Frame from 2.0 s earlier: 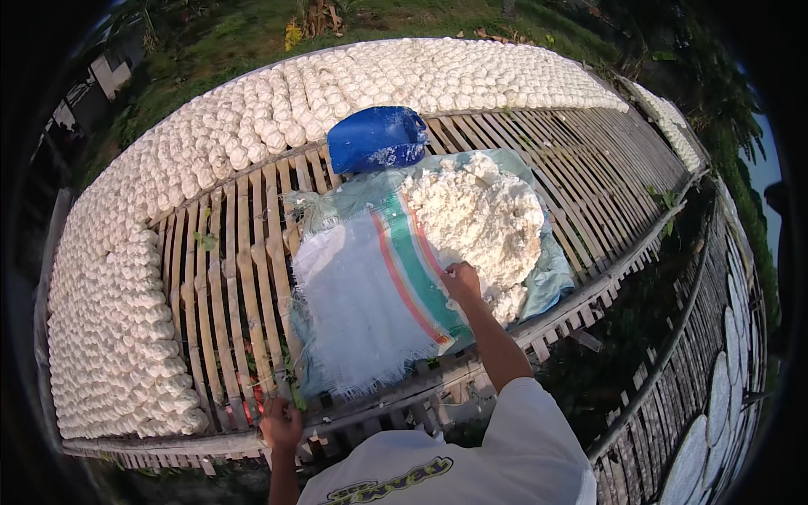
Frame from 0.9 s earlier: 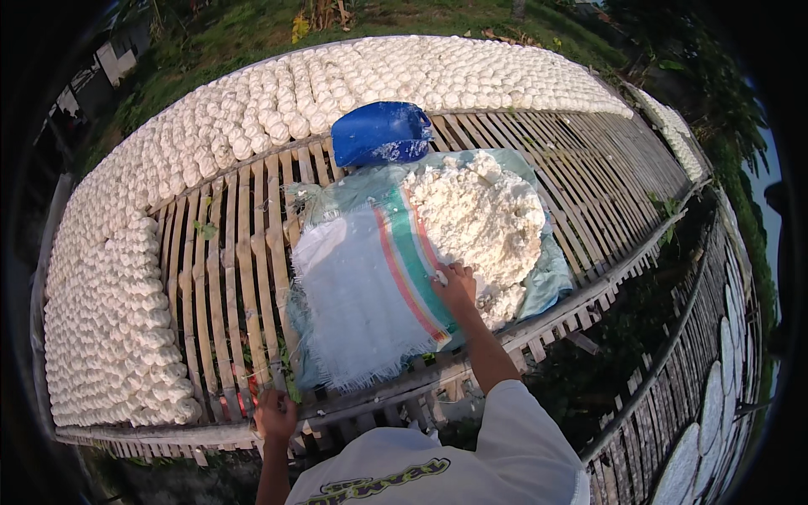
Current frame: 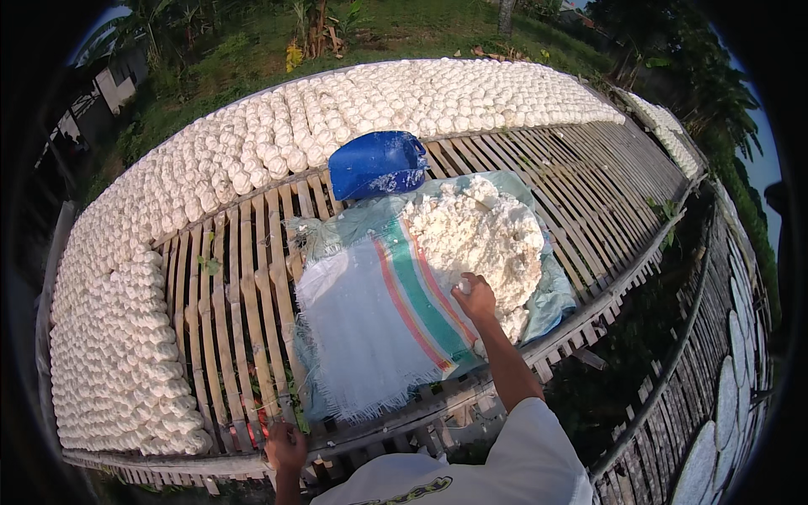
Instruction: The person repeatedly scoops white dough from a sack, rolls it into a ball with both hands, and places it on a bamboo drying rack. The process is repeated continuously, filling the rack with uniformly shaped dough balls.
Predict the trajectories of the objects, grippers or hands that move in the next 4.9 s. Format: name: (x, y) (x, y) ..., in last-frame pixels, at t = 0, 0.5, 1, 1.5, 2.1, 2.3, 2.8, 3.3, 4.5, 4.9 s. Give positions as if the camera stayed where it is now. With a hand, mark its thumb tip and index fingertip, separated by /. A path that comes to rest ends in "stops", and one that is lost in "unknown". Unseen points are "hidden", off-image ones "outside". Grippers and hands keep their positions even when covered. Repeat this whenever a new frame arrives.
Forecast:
white dough ball: (462, 287) (461, 290) (459, 293) (458, 296) (353, 383) (343, 380) (325, 392) (294, 430) (199, 422) (174, 406)
left hand: (295, 431)/(293, 431) (296, 430)/(295, 431) (296, 430)/(294, 430) (293, 428)/(291, 429) (324, 359)/(357, 345) (309, 362)/(332, 351) (294, 380)/(316, 366) (252, 409)/(283, 383) (182, 404)/(195, 384) (161, 397)/(176, 377)
right hand: (452, 290)/(461, 278) (441, 287)/(447, 275) (438, 285)/(444, 271) (443, 308)/(453, 294) (356, 368)/(354, 340) (324, 385)/(319, 374) (301, 401)/(292, 382) (265, 450)/(253, 428) (187, 433)/(173, 409) (166, 414)/(155, 395)

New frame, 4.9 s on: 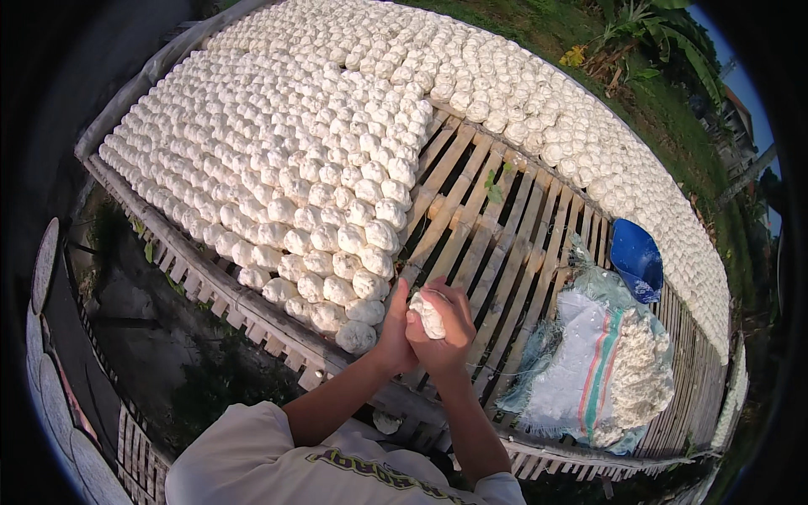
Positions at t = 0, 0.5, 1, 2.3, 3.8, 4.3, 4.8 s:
white dough ball: (428, 316) (499, 255) (463, 116) hidden hidden hidden hidden
left hand: (401, 282)/(445, 283) (296, 325)/(288, 310) (319, 307)/(303, 288) (486, 408)/(496, 398) (541, 456)/(550, 443) stops
right hand: (412, 316)/(428, 291) (518, 241)/(507, 244) (472, 102)/(473, 105) (586, 430)/(597, 431) (600, 422)/(606, 420) (620, 418)/(618, 416) (581, 411)/(594, 403)

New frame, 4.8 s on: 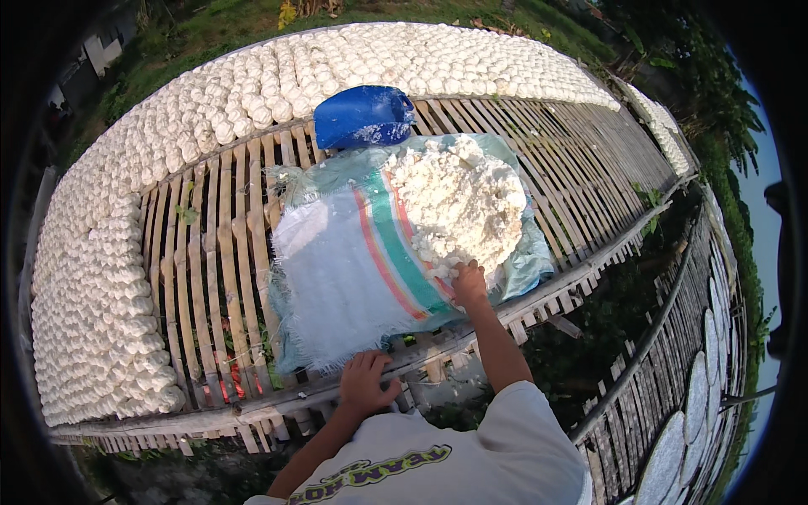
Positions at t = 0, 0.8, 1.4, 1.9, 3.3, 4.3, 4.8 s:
white dough ball: hidden hidden hidden hidden hidden (431, 261) (349, 289)
left hand: (394, 381)/(387, 362) (396, 379)/(388, 362) (394, 381)/(387, 363) (396, 384)/(388, 364) (396, 384)/(389, 364) (376, 317)/(382, 312) (325, 271)/(356, 265)
right hand: (452, 284)/(458, 265) (451, 212)/(450, 211) (449, 261)/(460, 239) (427, 244)/(439, 231) (553, 276)/(563, 271) (443, 244)/(429, 241) (333, 289)/(335, 272)

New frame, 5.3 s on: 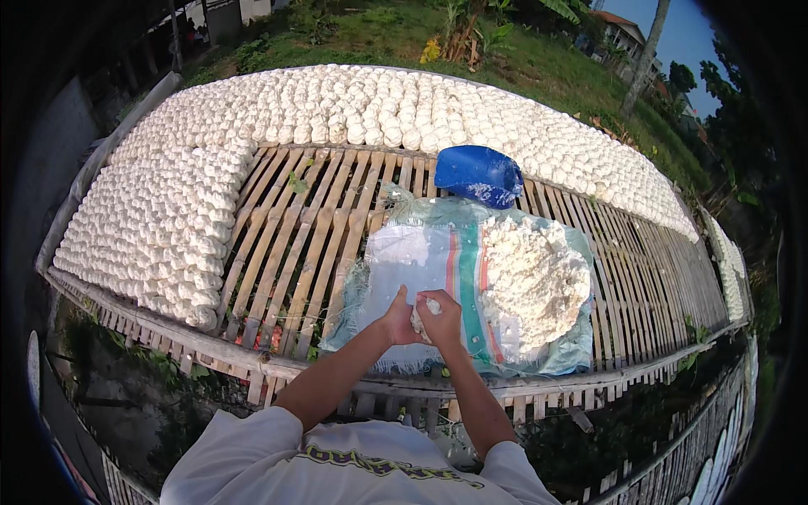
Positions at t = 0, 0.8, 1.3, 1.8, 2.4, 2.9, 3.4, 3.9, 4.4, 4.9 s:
white dough ball: (427, 313) (402, 317) (366, 332) (292, 334) (218, 315) stops
left hand: (408, 285)/(440, 304) (383, 286)/(414, 297) (353, 305)/(385, 312) (300, 315)/(318, 312) (166, 325)/(174, 317) (217, 316)/(215, 311) (325, 362)/(325, 353) (321, 356)/(319, 351) (330, 354)/(325, 354) (336, 356)/(327, 361)
right hand: (417, 302)/(422, 289) (388, 313)/(400, 293) (368, 314)/(370, 305) (278, 345)/(280, 310) (221, 333)/(222, 302) (250, 305)/(265, 292) (479, 307)/(485, 297) (505, 300)/(521, 298) (491, 305)/(503, 296) (495, 311)/(502, 302)

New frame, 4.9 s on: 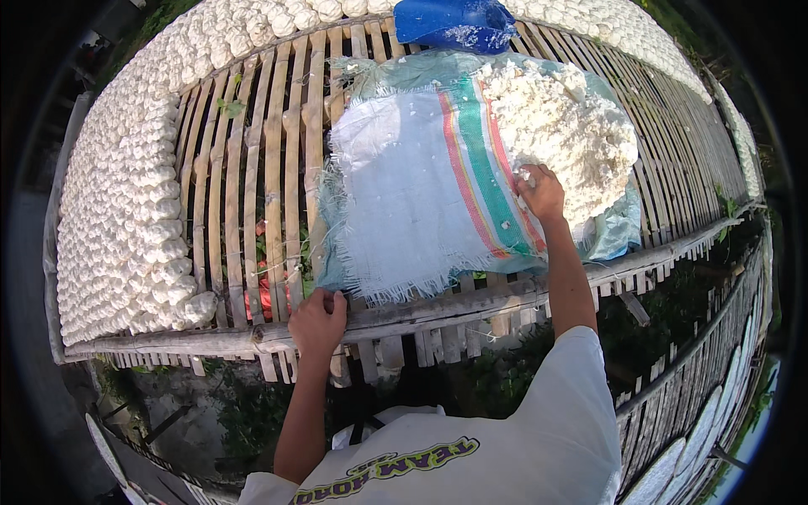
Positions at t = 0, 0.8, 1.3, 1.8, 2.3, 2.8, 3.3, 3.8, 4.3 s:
white dough ball: hidden hidden hidden hidden hidden (535, 200) (546, 194) (455, 231) (422, 228)
left hand: (337, 295)/(330, 303) (356, 381)/(364, 371) (348, 419)/(333, 422) (320, 401)/(311, 392) (299, 385)/(294, 386) (352, 331)/(354, 320) (465, 230)/(467, 231) (437, 186)/(460, 190) (395, 204)/(427, 204)
right hand: (519, 180)/(525, 168) (515, 187)/(524, 167) (511, 190)/(522, 169) (509, 182)/(515, 165) (509, 182)/(514, 172) (530, 194)/(538, 191) (537, 191)/(541, 187) (460, 213)/(457, 202) (444, 208)/(437, 196)

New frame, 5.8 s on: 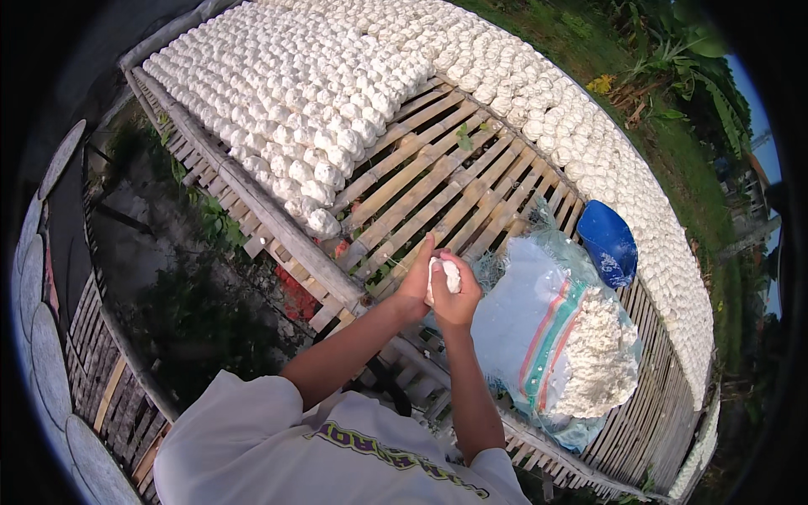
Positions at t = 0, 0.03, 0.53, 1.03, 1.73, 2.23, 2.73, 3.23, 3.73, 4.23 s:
white dough ball: (446, 278) (442, 272) (387, 246) (356, 249) (336, 207) stops
white dough ball: hidden hidden hidden hidden hidden hidden hidden hidden (547, 354) (513, 329)
left hand: (431, 240)/(459, 257) (418, 236)/(447, 250) (362, 212)/(398, 228) (344, 210)/(382, 224) (264, 202)/(279, 204) (423, 297)/(424, 301) (443, 353)/(442, 353) (440, 348)/(441, 349) (529, 324)/(527, 338) (527, 312)/(524, 314)
right hand: (443, 269)/(457, 255) (437, 262)/(448, 250) (362, 235)/(377, 221) (344, 240)/(356, 220) (333, 210)/(354, 195) (532, 315)/(544, 312) (575, 387)/(587, 390) (542, 371)/(561, 378) (563, 354)/(555, 342) (518, 373)/(525, 360)

